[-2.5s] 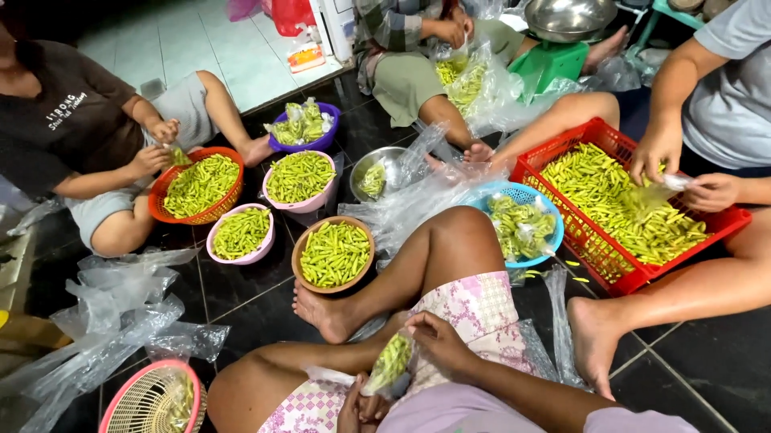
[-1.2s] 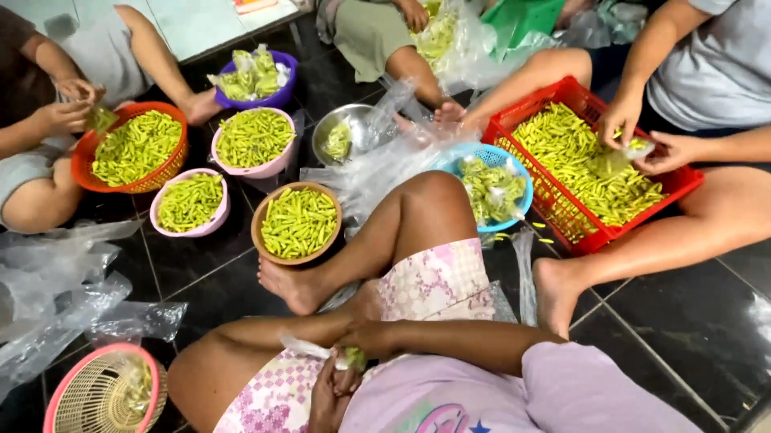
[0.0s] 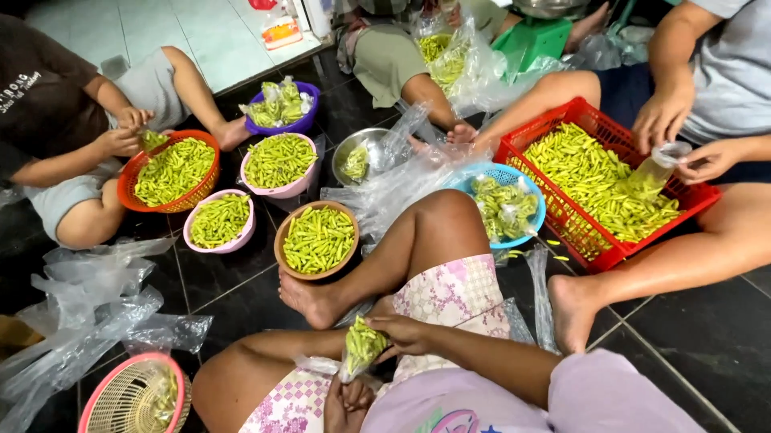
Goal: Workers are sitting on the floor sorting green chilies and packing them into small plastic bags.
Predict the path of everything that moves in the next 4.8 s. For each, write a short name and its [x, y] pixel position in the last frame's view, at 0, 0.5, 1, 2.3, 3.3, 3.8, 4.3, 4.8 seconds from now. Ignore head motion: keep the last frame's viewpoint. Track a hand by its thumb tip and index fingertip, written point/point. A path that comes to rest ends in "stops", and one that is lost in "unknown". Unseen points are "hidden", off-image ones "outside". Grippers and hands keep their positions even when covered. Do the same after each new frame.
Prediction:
clear plastic chili bag: [360, 348] [357, 344] [362, 334] [356, 269] [292, 215] [287, 215] [284, 212] [296, 223]
left hand: [341, 369]/[350, 375] [333, 371]/[340, 395] [336, 363]/[341, 393] [321, 310]/[333, 300] [357, 317]/[365, 302] [373, 325]/[373, 307] [388, 335]/[383, 316] [397, 342]/[388, 320]
right hand: [368, 321]/[358, 331] [368, 318]/[362, 320] [374, 310]/[369, 309] [367, 240]/[376, 239] [299, 195]/[302, 190] [293, 185]/[296, 181] [291, 182]/[293, 177] [306, 224]/[292, 191]

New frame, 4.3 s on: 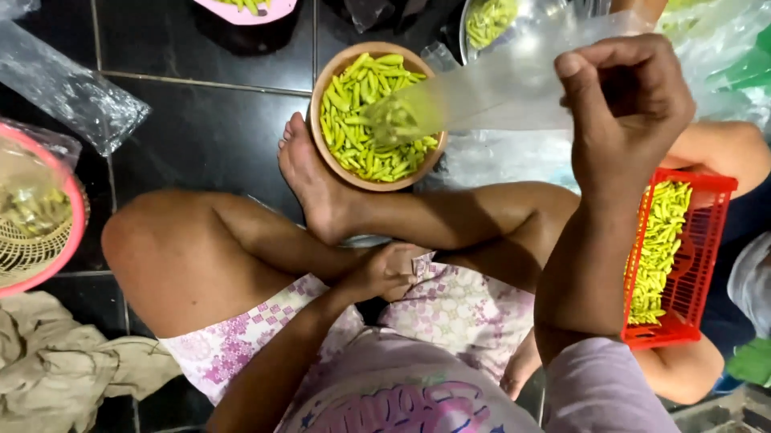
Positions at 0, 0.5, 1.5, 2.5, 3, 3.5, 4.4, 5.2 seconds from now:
clear plastic chili bag: [482, 99] [446, 93] [422, 88] [440, 115] [455, 135] [668, 112] hidden hidden
knotted clear plastic chili bag: [490, 20] [490, 20] [490, 20] [490, 20] [490, 20] [490, 20] [494, 25] [426, 264]
left hand: [410, 285]/[411, 251] [409, 290]/[411, 255] [405, 289]/[411, 279] [396, 279]/[407, 266] [392, 281]/[404, 270] [392, 282]/[403, 270] [397, 275]/[408, 270] [394, 287]/[395, 262]
right hand: [559, 65]/[585, 71] [459, 111]/[500, 38] [443, 103]/[444, 90] [459, 136]/[464, 115] [479, 141]/[486, 112] [636, 153]/[669, 140] [480, 37]/[490, 31] [442, 261]/[431, 219]

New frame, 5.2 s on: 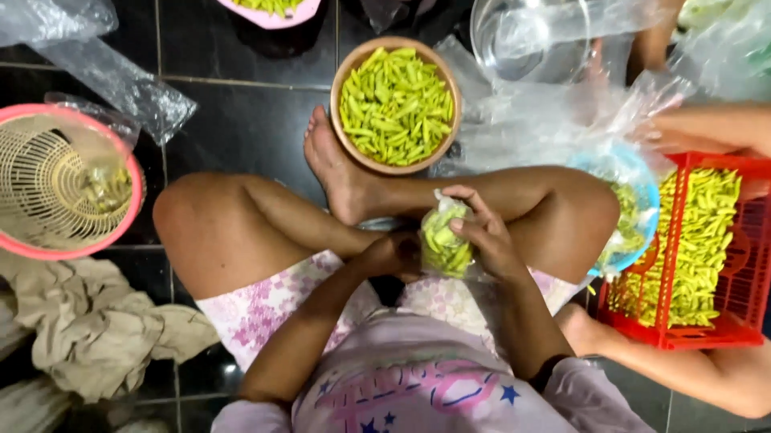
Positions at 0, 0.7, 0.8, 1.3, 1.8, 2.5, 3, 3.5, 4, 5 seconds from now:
knotted clear plastic chili bag: [446, 238] [418, 274] [419, 270] [421, 257] [445, 258] [444, 277] [441, 312] [448, 309] [437, 312] [414, 308]
left hand: [420, 269]/[419, 245] [430, 273]/[430, 244] [420, 268]/[425, 240] [413, 270]/[412, 241] [417, 283]/[415, 254] [419, 290]/[411, 277] [414, 298]/[417, 275] [406, 286]/[407, 282] [408, 293]/[412, 265] [395, 292]/[396, 282]
right hand: [456, 224]/[445, 189] [442, 255]/[450, 235] [445, 264]/[453, 234] [420, 282]/[412, 261] [428, 282]/[417, 268] [421, 287]/[419, 282] [439, 294]/[437, 292] [482, 305]/[481, 301] [457, 340]/[452, 340] [415, 321]/[400, 273]

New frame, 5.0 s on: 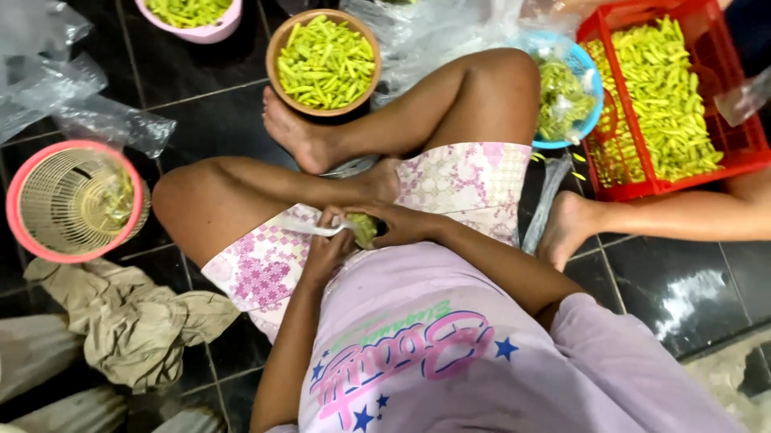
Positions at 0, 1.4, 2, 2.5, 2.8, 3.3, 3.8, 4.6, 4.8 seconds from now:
knotted clear plastic chili bag: [354, 229] [390, 173] [365, 23] outside outside outside [296, 3] [296, 41] [295, 36]
left hand: [348, 231]/[346, 221] [306, 191]/[315, 202] [341, 190]/[355, 169] [365, 192]/[367, 182] [367, 195]/[370, 186] stops
right hand: [370, 249]/[348, 213] [414, 183]/[412, 142] [374, 27]/outside outside outside outside outside [309, 49]/[291, 15] [310, 52]/[294, 19]

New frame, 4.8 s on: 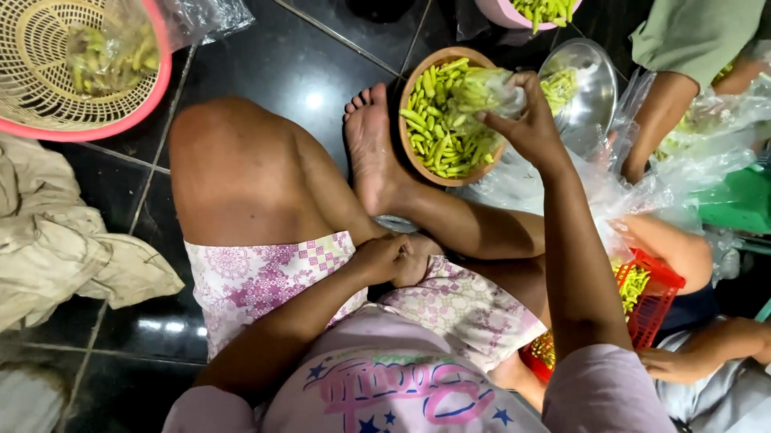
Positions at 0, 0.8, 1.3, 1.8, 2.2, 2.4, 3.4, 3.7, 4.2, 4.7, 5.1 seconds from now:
knotted clear plastic chili bag: [485, 95] [491, 124] [499, 124] [510, 119] [530, 121] [536, 137] [522, 145] [543, 125] [575, 110] [570, 98] [571, 105]
left hand: [402, 261]/[407, 251] [402, 261]/[407, 254] [402, 259]/[406, 253] [401, 259]/[406, 252] [400, 259]/[407, 250] [402, 259]/[406, 253] [393, 270]/[392, 266] [390, 269]/[393, 260] stops
right hand: [482, 119]/[502, 85] [483, 143]/[501, 111] [504, 126]/[521, 118] [517, 123]/[538, 106] [542, 115]/[557, 94] [566, 135]/[575, 117] [527, 192]/[566, 131] [572, 153]/[596, 100] [601, 128]/[633, 78] [608, 107]/[621, 81] [640, 80]/[660, 124]

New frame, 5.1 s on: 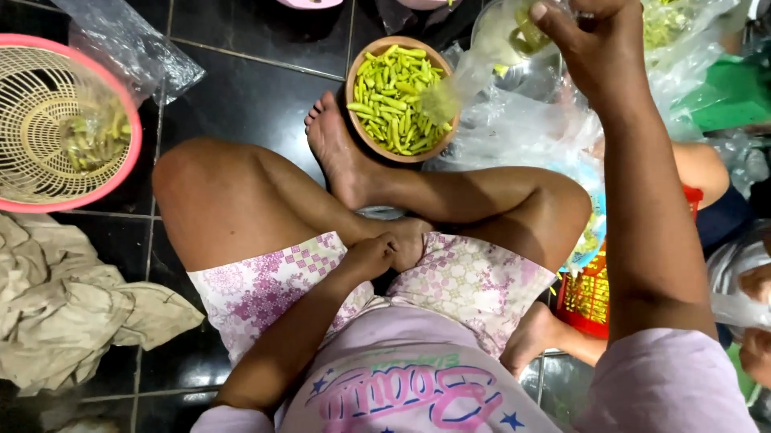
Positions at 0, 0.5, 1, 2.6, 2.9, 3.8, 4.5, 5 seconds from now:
knotted clear plastic chili bag: [488, 54] [492, 40] [498, 30] hidden hidden hidden hidden hidden
brown bowl of green chilies: [402, 100] [402, 100] [402, 100] hidden hidden hidden [402, 124] [391, 102]
left hand: [390, 258]/[394, 249] [390, 260]/[395, 252] [388, 258]/[394, 251] [391, 242]/[395, 235] [393, 239]/[397, 230] [393, 234]/[397, 227] [382, 239]/[383, 238] [379, 243]/[382, 240]
right hand: [540, 10]/[572, 44] outside outside unknown

